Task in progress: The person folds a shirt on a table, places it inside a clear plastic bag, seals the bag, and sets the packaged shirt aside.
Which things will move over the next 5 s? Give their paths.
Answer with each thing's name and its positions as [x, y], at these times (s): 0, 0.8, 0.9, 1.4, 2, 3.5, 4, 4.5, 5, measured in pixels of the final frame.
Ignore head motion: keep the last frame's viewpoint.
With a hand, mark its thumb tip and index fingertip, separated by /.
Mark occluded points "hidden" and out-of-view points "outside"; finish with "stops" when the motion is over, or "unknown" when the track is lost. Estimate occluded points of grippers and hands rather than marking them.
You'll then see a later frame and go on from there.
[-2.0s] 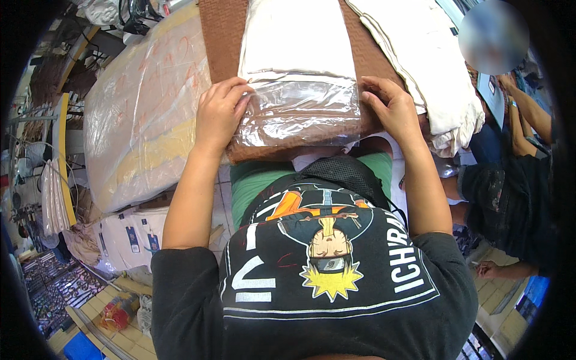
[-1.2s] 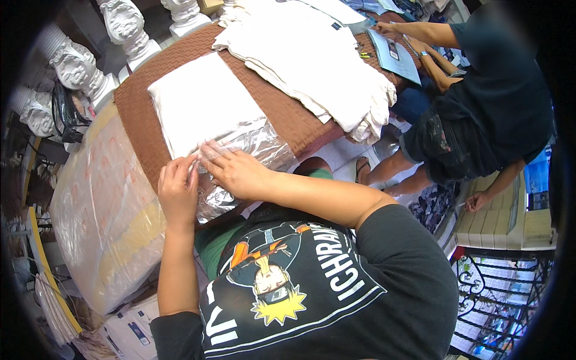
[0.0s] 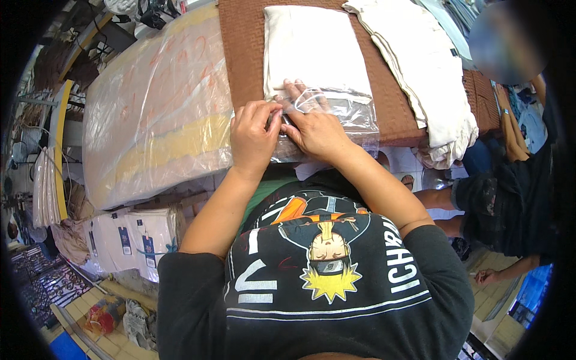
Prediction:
cream shirt in clear plastic bag: [315, 67] [315, 66] [315, 67] [313, 66] [313, 63] [312, 74] [315, 72] [315, 71] [345, 91]
left hand: [278, 116]/[277, 107] [268, 110]/[268, 102] [267, 110]/[267, 103] [264, 116]/[261, 112] [305, 24]/[296, 10] [249, 108]/[249, 113] [261, 116]/[270, 95] [259, 105]/[271, 94] outside
right hand: [283, 128]/[284, 95] [277, 117]/[281, 88] [275, 117]/[278, 88] [280, 149]/[279, 115] [313, 15]/outside [369, 110]/[370, 118] [370, 119]/[371, 101] [368, 108]/[363, 100] outside

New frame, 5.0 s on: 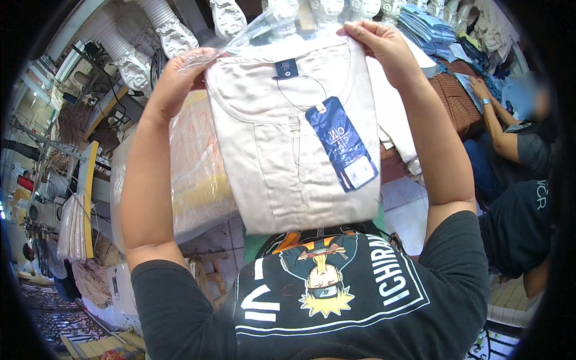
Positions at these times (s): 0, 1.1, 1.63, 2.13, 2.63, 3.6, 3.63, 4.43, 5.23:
cream shirt in clear plastic bag: [295, 137] [295, 118] [291, 118] [291, 118] [291, 115] [288, 113] stops
left hand: [214, 54]/[225, 55] [262, 168]/[264, 152] [258, 140]/[263, 144] [254, 132]/[261, 138] [255, 132]/[259, 137] [247, 125]/[246, 127] [245, 123]/[243, 123] [300, 128]/[300, 113] [288, 97]/[276, 84]
right hand: [351, 29]/[341, 34] [345, 152]/[341, 136] [341, 127]/[341, 127] [336, 121]/[338, 127] [330, 102]/[329, 108] [327, 107]/[328, 111] [327, 107]/[328, 111] [299, 117]/[299, 97] [291, 96]/[293, 79]

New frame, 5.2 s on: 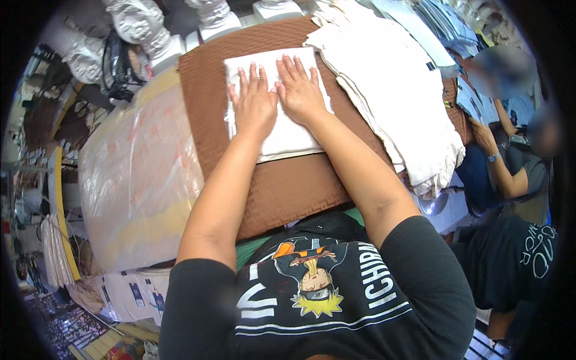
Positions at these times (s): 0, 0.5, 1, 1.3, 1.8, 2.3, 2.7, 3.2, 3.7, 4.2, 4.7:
cream shirt in clear plastic bag: [277, 103] [272, 101] [271, 101] [271, 101] [271, 102] [273, 103] [274, 103] [267, 104] [276, 103] [283, 133] [275, 153]

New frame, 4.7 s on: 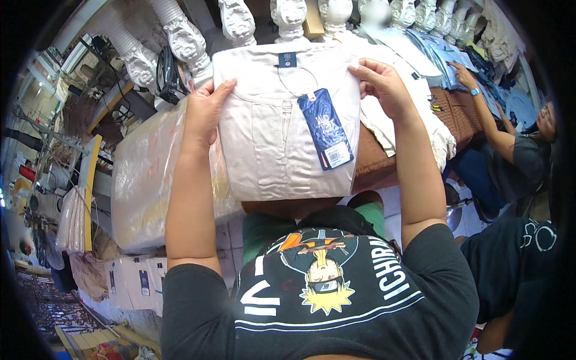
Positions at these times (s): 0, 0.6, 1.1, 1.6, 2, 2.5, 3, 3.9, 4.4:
cream shirt in clear plastic bag: [288, 121] [295, 152] [296, 158] [297, 169] [297, 169] [296, 168] [297, 165] [294, 162] [307, 161]
left hand: [233, 77]/[237, 78] [271, 108]/[270, 100] [276, 113]/[277, 108] [276, 118]/[277, 116] [277, 123]/[277, 121] [273, 115]/[275, 112] [268, 130]/[254, 119] [278, 119]/[279, 113] [281, 115]/[283, 111]
right hand: [353, 67]/[351, 72] [303, 100]/[303, 94] [295, 109]/[292, 106] [293, 116]/[291, 114] [293, 119]/[291, 117] [289, 117]/[287, 115] [312, 124]/[317, 109] [291, 157]/[289, 144] [296, 156]/[288, 144]

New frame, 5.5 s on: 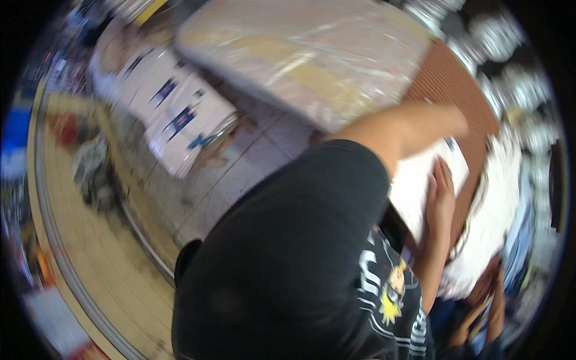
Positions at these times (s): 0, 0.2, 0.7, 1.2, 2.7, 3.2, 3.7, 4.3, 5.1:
cream shirt in clear plastic bag: [425, 184] [422, 167] [417, 166] [419, 170] [417, 166] [416, 165] [417, 166] [418, 165] [407, 160]
left hand: [454, 132]/[454, 132] [448, 107]/[453, 97] [438, 110]/[440, 106] [439, 123]/[440, 118] [440, 120]/[437, 116] [429, 110]/[429, 108] [430, 111]/[432, 109] [453, 109]/[457, 96] [429, 137]/[431, 116]
right hand: [433, 177]/[438, 160] [431, 175]/[443, 156] [450, 213]/[448, 213] [413, 223]/[402, 221] [408, 220]/[400, 218] [408, 220]/[401, 220] [408, 221]/[400, 219] [443, 221]/[435, 224] [431, 144]/[441, 131]

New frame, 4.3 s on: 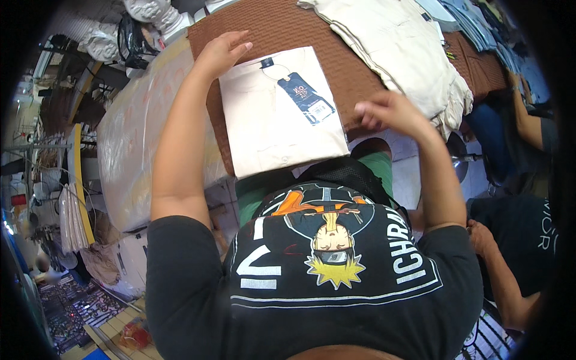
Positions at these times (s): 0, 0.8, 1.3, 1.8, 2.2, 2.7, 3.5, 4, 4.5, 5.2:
cream shirt in clear plastic bag: [281, 111] [285, 113] [279, 109] [281, 111] [283, 112] [284, 110] [286, 65] [278, 89] [273, 94] [273, 93]
left hand: [249, 44]/[244, 32] [271, 81]/[258, 66] [278, 108]/[262, 86] unknown
right hand: [357, 109]/[364, 116] [275, 83]/[275, 62] [281, 94]/[285, 68] [286, 100]/[289, 74] [358, 70]/[359, 75] [334, 109]/[335, 106] [317, 46]/[303, 44] [319, 117]/[316, 122] [290, 170]/[284, 164] [312, 49]/[317, 48]

